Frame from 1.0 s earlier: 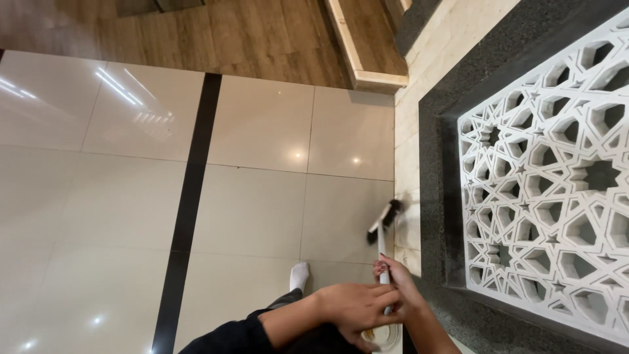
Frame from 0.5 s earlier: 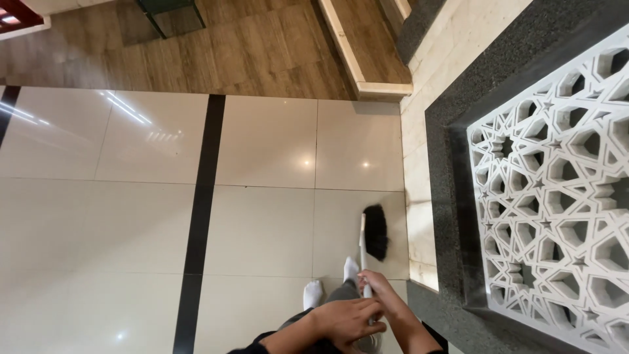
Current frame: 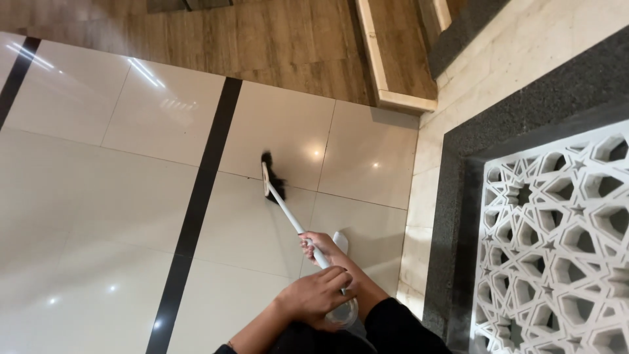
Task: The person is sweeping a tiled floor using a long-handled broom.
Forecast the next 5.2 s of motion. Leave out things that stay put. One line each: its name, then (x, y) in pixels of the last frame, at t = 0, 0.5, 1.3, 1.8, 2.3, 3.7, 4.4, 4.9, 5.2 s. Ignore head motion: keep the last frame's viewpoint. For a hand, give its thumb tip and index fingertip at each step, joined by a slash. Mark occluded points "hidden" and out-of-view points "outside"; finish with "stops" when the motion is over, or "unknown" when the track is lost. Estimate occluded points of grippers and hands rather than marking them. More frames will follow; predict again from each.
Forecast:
white-handled broom with black bristles: (292, 218) (379, 201) (353, 175) (342, 142) (419, 130) (364, 36) (405, 52) (330, 22) outside
clear plastic cup with yellow contents: (341, 311) (437, 276) (386, 224) (414, 208) (428, 180) (406, 71) (423, 65) (384, 41) outside
left hand: (338, 329)/(352, 293) (420, 290)/(444, 257) (394, 241)/(389, 205) (414, 218)/(415, 185) (422, 191)/(439, 166) (399, 80)/(415, 53) (424, 76)/(430, 56) (389, 50)/(381, 30) outside
right hand: (302, 234)/(306, 239) (381, 230)/(379, 218) (340, 189)/(339, 192) (337, 164)/(338, 170) (406, 158)/(412, 152) (358, 69)/(361, 60) (390, 92)/(395, 85) (322, 55)/(337, 62) (340, 21)/(341, 30)

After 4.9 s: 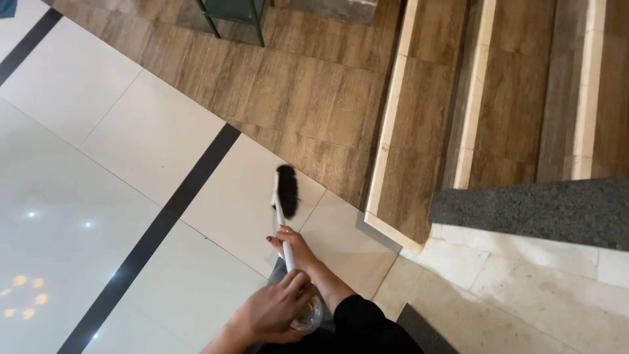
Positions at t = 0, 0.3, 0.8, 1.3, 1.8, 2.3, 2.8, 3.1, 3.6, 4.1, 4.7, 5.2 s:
white-handled broom with black bristles: (282, 222) (300, 206) (340, 174) (252, 128) (285, 98) (331, 95) (278, 28) (323, 18) (364, 36) (306, 6) outside outside
clear plastic cup with yellow contents: (306, 315) (331, 320) (332, 233) (242, 188) (275, 170) (320, 132) (320, 68) (364, 51) (381, 63) (344, 32) outside outside
left hand: (303, 334)/(312, 291) (326, 324)/(342, 288) (317, 248)/(343, 223) (239, 205)/(252, 173) (269, 162)/(289, 149) (320, 146)/(336, 118) (321, 78)/(328, 56) (348, 44)/(359, 37) (377, 77)/(389, 49) (347, 43)/(352, 16) outside outside
right hand: (269, 239)/(284, 247) (293, 224)/(295, 228) (338, 188)/(341, 196) (237, 153)/(249, 163) (271, 127)/(279, 139) (318, 114)/(322, 120) (271, 65)/(281, 77) (313, 55)/(316, 66) (353, 64)/(358, 73) (301, 42)/(308, 49) outside (344, 20)/(340, 17)

